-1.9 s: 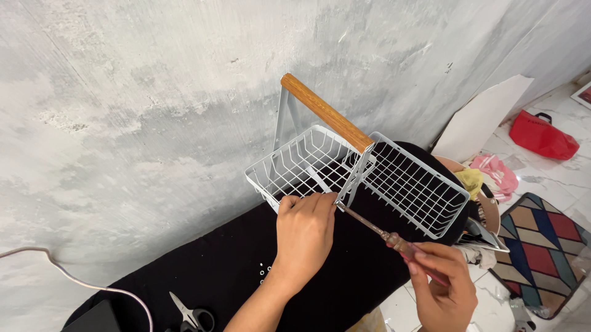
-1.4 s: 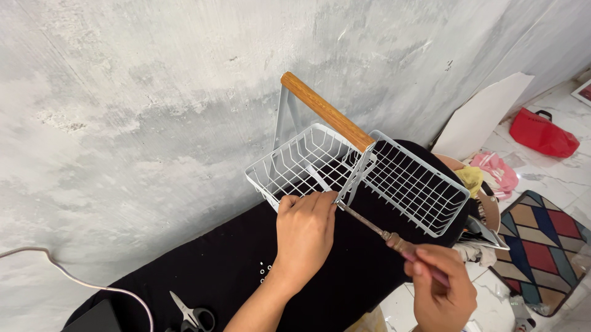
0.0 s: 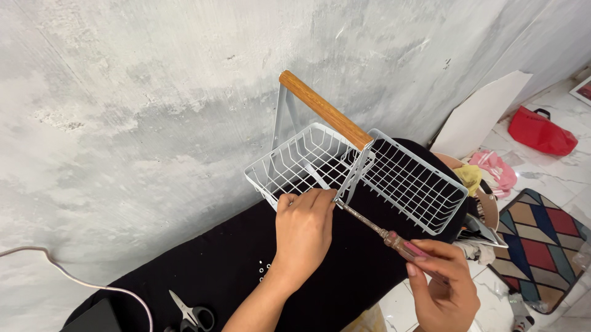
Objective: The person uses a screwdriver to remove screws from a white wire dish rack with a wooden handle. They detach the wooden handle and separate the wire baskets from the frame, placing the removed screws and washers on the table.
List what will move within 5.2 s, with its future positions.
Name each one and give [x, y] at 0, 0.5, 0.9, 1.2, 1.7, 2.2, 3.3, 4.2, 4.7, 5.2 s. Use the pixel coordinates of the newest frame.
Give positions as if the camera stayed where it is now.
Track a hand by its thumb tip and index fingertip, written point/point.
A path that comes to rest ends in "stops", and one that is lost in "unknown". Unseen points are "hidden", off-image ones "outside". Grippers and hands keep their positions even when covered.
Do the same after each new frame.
pink-handled screwdriver: [392, 239] [391, 239] [391, 239] [395, 240] [393, 241] [391, 241] [390, 243] [392, 239] [382, 213] [365, 213]
right hand: [409, 263]/[421, 256] [409, 266]/[418, 260] [410, 263]/[419, 258] [418, 262]/[431, 247] [408, 265]/[430, 254] [404, 264]/[418, 258] [402, 264]/[414, 254] [400, 252]/[407, 239] [346, 217]/[348, 213] [338, 208]/[344, 204]

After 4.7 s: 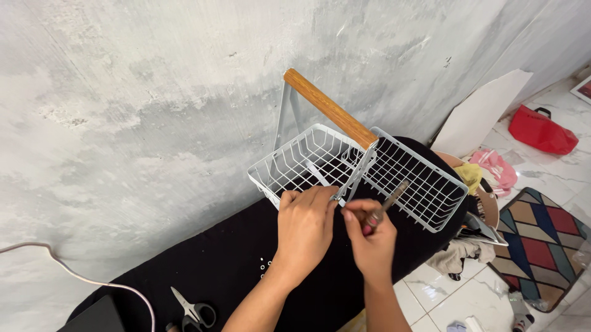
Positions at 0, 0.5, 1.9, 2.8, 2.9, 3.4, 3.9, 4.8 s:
pink-handled screwdriver: [382, 209] [365, 210] [387, 239] [385, 246] [386, 245] [394, 240] [396, 241] [410, 232]
right hand: [346, 214]/[349, 209] [339, 204]/[345, 200] [392, 257]/[396, 236] [393, 266]/[398, 238] [397, 266]/[402, 242] [416, 263]/[428, 250] [417, 262]/[430, 252] [402, 218]/[409, 211]

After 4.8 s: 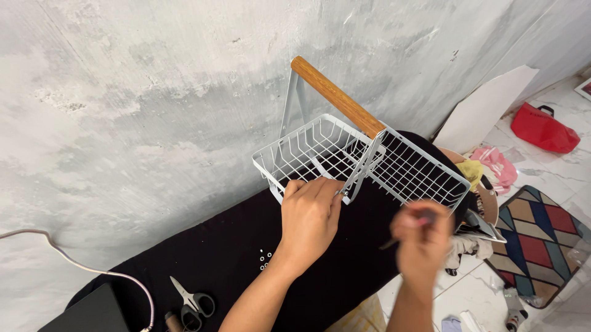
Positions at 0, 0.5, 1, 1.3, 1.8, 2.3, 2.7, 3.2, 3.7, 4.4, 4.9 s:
pink-handled screwdriver: [413, 226] [364, 207] [392, 221] [401, 226] [394, 233] [380, 243] [303, 265] [309, 271] [383, 200] [455, 199] [466, 204]
white rack frame with wooden handle: [338, 99] [338, 100] [336, 99] [348, 110] [349, 105] [355, 111] [356, 106] [356, 106] [356, 106] [359, 99] [367, 109]
small white wire basket: [318, 159] [318, 160] [316, 166] [321, 184] [338, 200] [335, 201] [331, 198] [331, 198] [331, 197] [397, 173] [420, 168]
small silver screw: [344, 193] [344, 194] [368, 209] [378, 214] [373, 223] [358, 234] [290, 263] [287, 263] hidden hidden hidden
left hand: [340, 195]/[343, 188] [340, 196]/[344, 191] [341, 197]/[338, 192] [328, 204]/[327, 191] [319, 199]/[319, 196] [312, 205]/[311, 202] [271, 252]/[268, 252] [271, 270]/[267, 268] [303, 219]/[291, 209] [330, 191]/[328, 170] [356, 194]/[370, 188]
right hand: [405, 212]/[413, 205] [347, 197]/[353, 194] [369, 210]/[374, 208] [378, 215]/[383, 214] [373, 223]/[377, 223] [359, 234]/[362, 234] [293, 269]/[300, 262] [296, 276]/[298, 264] [373, 200]/[379, 199] [447, 194]/[449, 194] [458, 201]/[464, 197]

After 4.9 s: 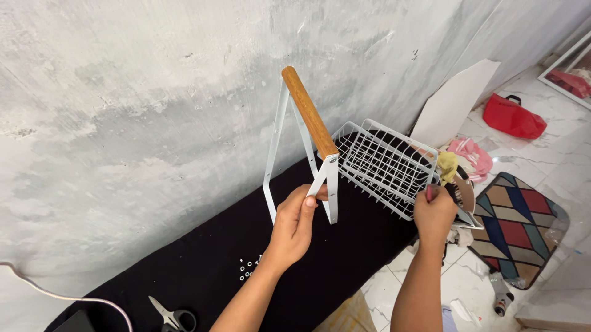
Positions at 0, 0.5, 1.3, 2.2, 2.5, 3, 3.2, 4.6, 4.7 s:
pink-handled screwdriver: [431, 193] [414, 195] [441, 235] [419, 175] [421, 174] [422, 178] [422, 178] [432, 179] [433, 176]
white rack frame with wooden handle: [309, 113] [310, 113] [285, 114] [300, 97] [303, 98] [297, 102] [299, 102] [305, 103] [307, 103]
small white wire basket: [385, 162] [383, 163] [397, 179] stops
left hand: [313, 195]/[328, 188] [315, 197]/[330, 188] [336, 164]/[342, 145] [336, 121]/[358, 124] [342, 123]/[358, 113] [341, 126]/[355, 120] [341, 126]/[355, 120] [351, 129]/[363, 121] [352, 129]/[364, 121]
right hand: [424, 190]/[430, 186] [404, 191]/[413, 197] [495, 282]/[489, 251] [455, 196]/[459, 185] [457, 187]/[453, 178] [436, 201]/[445, 188] [435, 201]/[440, 190] [449, 206]/[460, 199] [465, 186]/[479, 168]

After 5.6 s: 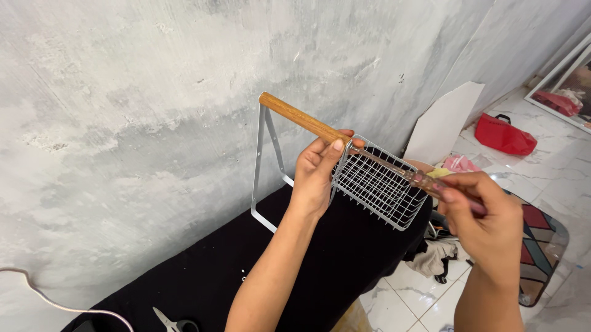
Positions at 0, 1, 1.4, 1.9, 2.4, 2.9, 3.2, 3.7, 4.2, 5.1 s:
right hand: [443, 187]/[444, 177] [426, 207]/[436, 202] [463, 188]/[459, 175] [432, 205]/[442, 195] [432, 199]/[435, 191] [443, 183]/[443, 172] [440, 195]/[446, 189] [446, 190]/[455, 181] [455, 180]/[449, 171] [452, 189]/[460, 186]

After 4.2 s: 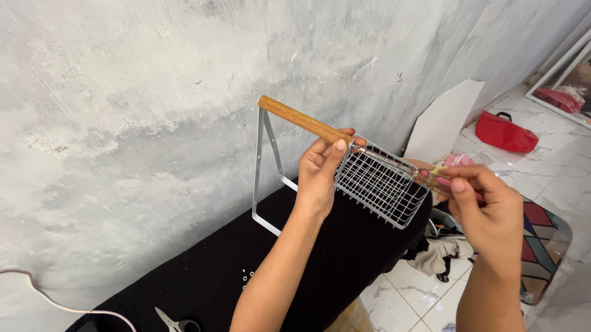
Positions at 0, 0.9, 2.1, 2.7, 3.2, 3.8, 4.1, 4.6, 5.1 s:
right hand: [452, 177]/[445, 169] [449, 187]/[456, 183] [449, 188]/[445, 182] [440, 199]/[444, 177] [446, 204]/[458, 184] [452, 200]/[460, 182] [451, 189]/[453, 176] [443, 192]/[455, 173] [424, 199]/[442, 182]

